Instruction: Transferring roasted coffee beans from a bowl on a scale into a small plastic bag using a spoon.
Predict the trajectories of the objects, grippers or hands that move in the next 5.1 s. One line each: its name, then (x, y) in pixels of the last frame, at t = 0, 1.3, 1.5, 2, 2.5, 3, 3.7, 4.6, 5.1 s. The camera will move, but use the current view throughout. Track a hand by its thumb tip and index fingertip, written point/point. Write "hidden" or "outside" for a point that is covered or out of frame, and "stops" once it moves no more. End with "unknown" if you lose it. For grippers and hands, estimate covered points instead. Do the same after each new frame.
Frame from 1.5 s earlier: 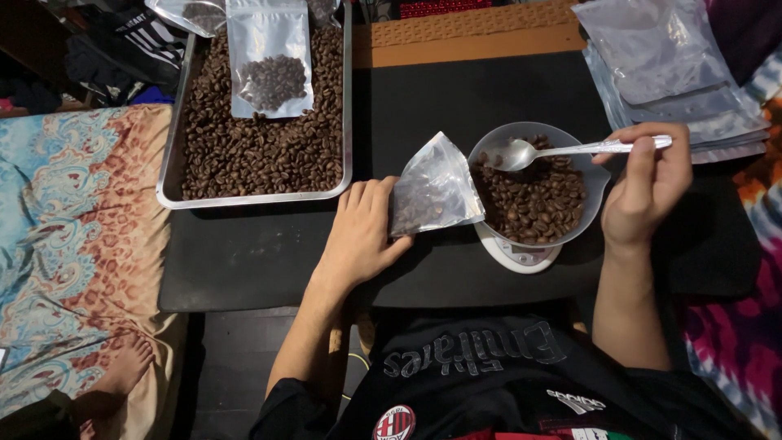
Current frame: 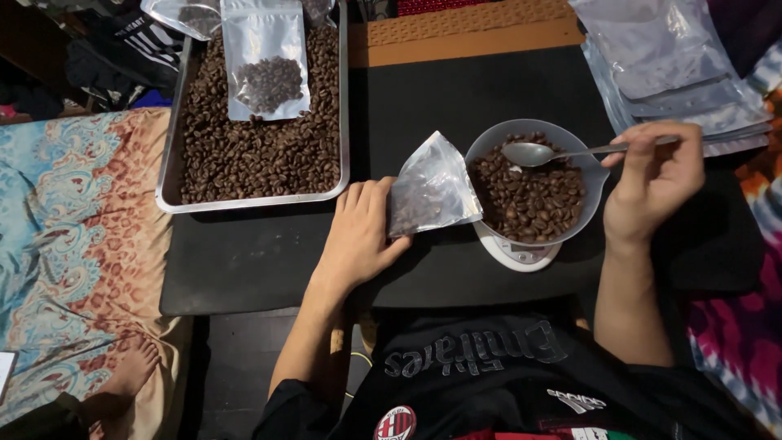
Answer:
metal spoon: (582, 152) (571, 139) (574, 136) (542, 150) (577, 155) (573, 163) (564, 154) (564, 145) (537, 163)
right hand: (642, 133)/(640, 137) (642, 122)/(634, 129) (649, 121)/(639, 126) (613, 150)/(604, 144) (652, 142)/(637, 143) (641, 140)/(628, 145) (626, 138)/(618, 140) (635, 134)/(623, 140) (611, 159)/(597, 153)

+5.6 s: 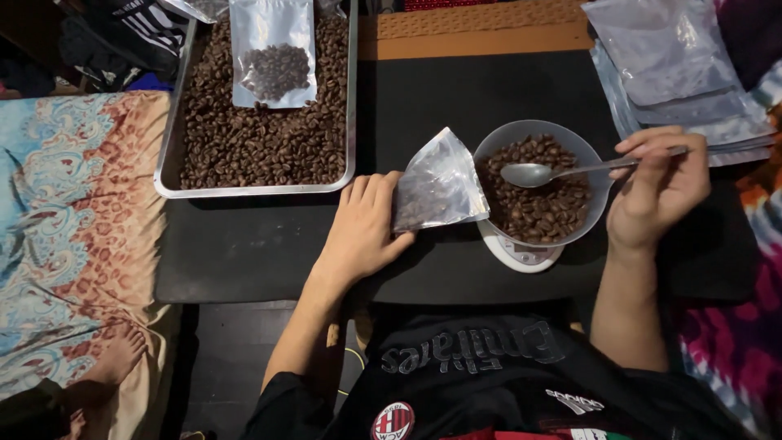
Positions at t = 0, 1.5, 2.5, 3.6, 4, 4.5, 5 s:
metal spoon: (582, 169) (572, 150) (542, 156) (568, 159) (571, 150) (575, 148) (561, 153)
right hand: (661, 148)/(644, 150) (638, 136)/(628, 140) (618, 163)/(604, 153) (633, 146)/(625, 146) (638, 140)/(631, 142) (656, 135)/(637, 137) (643, 153)/(627, 150)

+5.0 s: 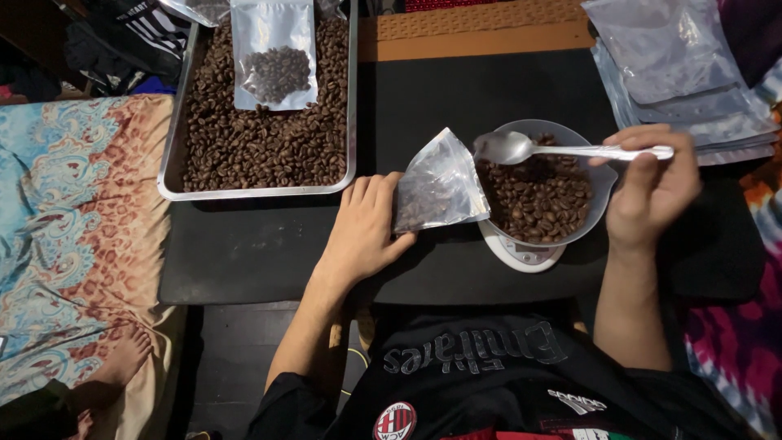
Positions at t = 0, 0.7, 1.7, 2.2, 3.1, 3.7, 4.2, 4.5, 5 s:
metal spoon: (562, 150) (574, 169) (570, 148) (572, 148) (573, 157) (559, 168) (557, 163) (559, 156) (579, 143)
right hand: (644, 150)/(629, 147) (655, 146)/(641, 151) (645, 138)/(618, 140) (648, 136)/(619, 139) (657, 153)/(629, 152) (626, 150)/(605, 155) (619, 149)/(599, 150) (624, 144)/(604, 146) (652, 131)/(631, 136)

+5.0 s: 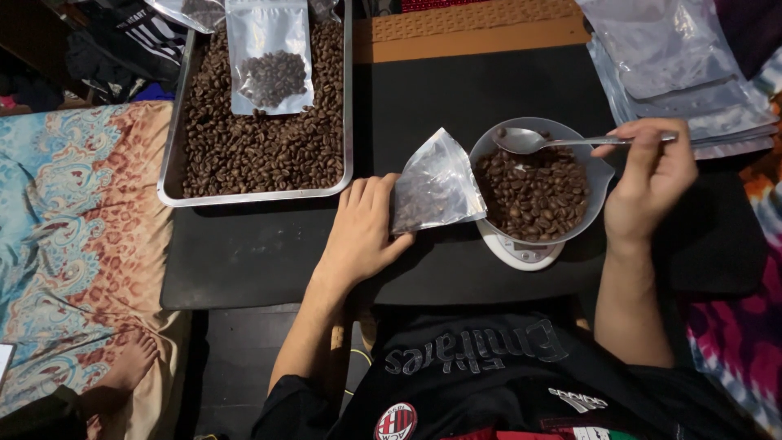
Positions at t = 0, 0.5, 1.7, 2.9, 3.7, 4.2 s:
metal spoon: (574, 142) (557, 155) (573, 156) (572, 146) (582, 140) (569, 145)
right hand: (647, 128)/(627, 133) (639, 150)/(614, 151) (639, 143)/(619, 148) (643, 142)/(623, 142) (669, 129)/(639, 131) (656, 137)/(627, 139)

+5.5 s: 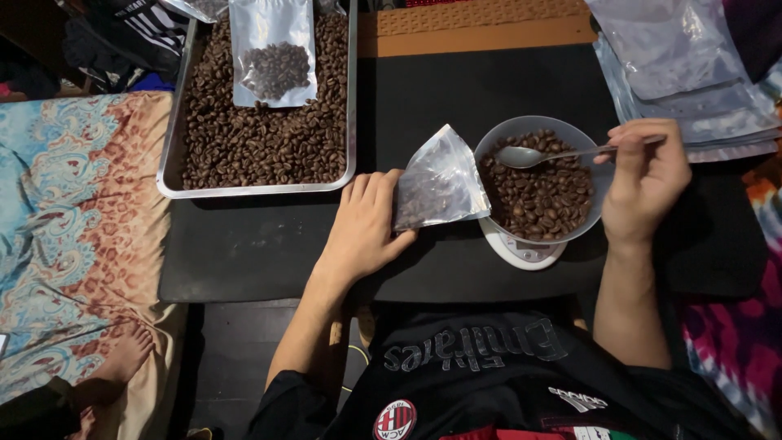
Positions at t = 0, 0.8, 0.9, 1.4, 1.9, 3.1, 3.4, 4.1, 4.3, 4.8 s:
metal spoon: (572, 153) (580, 144) (581, 144) (590, 141) (544, 163) (580, 149) (580, 151) (581, 150) (554, 158) (592, 148)
right hand: (634, 135)/(620, 141) (648, 133)/(632, 135) (650, 134)/(632, 137) (665, 135)/(646, 138) (612, 175)/(593, 164) (653, 123)/(629, 132) (656, 120)/(629, 133) (663, 128)/(640, 134) (629, 155)/(607, 146) (680, 127)/(652, 131)

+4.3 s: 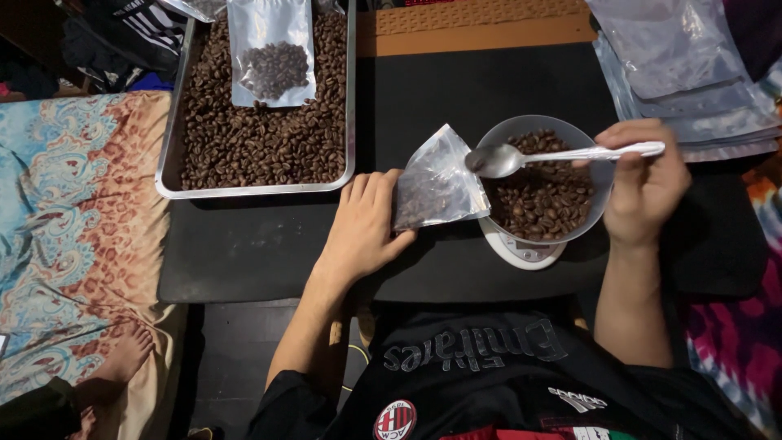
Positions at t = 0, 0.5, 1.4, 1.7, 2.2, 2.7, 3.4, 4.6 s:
metal spoon: (555, 155) (593, 145) (589, 153) (590, 152) (592, 147) (547, 153) (583, 141) (585, 156)
right hand: (630, 152)/(608, 143) (682, 124)/(653, 128) (667, 118)/(639, 129) (669, 115)/(641, 129) (679, 118)/(657, 130) (625, 148)/(607, 143) (680, 127)/(652, 132) (668, 117)/(638, 135)

